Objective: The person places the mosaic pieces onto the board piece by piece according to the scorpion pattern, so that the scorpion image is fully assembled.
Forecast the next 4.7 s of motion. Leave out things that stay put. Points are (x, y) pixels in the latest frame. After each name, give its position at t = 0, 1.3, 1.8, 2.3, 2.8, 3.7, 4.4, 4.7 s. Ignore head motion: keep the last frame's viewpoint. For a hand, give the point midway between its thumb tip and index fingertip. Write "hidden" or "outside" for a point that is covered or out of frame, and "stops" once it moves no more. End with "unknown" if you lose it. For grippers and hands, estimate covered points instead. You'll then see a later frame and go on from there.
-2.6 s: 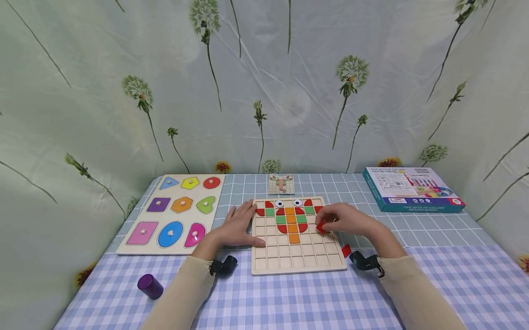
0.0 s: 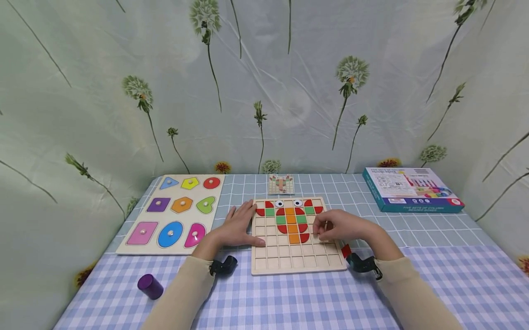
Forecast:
red quarter-circle mosaic piece: (304, 237) (304, 237) (304, 237) (304, 237) (306, 238) (296, 249) stops
right hand: (316, 239) (310, 240) (308, 239) (307, 238) (302, 236) (296, 254) (295, 252) (306, 243)

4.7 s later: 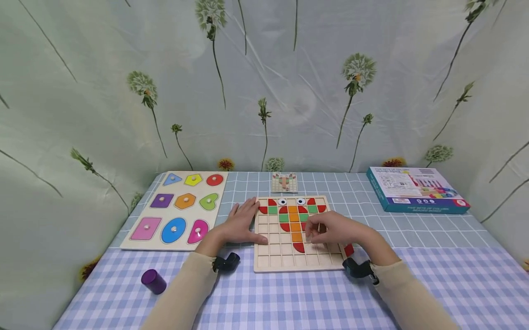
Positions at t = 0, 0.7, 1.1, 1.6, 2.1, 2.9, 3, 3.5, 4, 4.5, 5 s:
red triangle mosaic piece: (349, 248) (349, 248) (348, 248) (343, 238) (340, 225) (310, 243) stops
right hand: (309, 241) (341, 244) (348, 249) (342, 241) (337, 227) (307, 244) (307, 246) (306, 248) (306, 247) (324, 239) (342, 247)

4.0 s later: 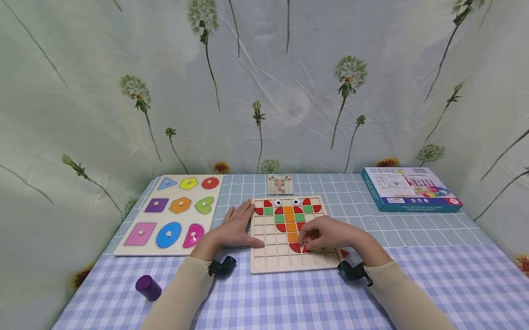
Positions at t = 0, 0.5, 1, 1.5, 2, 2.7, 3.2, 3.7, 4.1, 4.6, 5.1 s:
red triangle mosaic piece: (344, 254) (344, 254) (344, 254) (343, 252) (342, 245) (339, 242) (338, 239) (336, 235) (329, 238) (318, 246) (310, 255)
right hand: (302, 248) (320, 240) (338, 248) (342, 253) (339, 247) (338, 244) (336, 241) (332, 236) (326, 239) (317, 249) (310, 259)

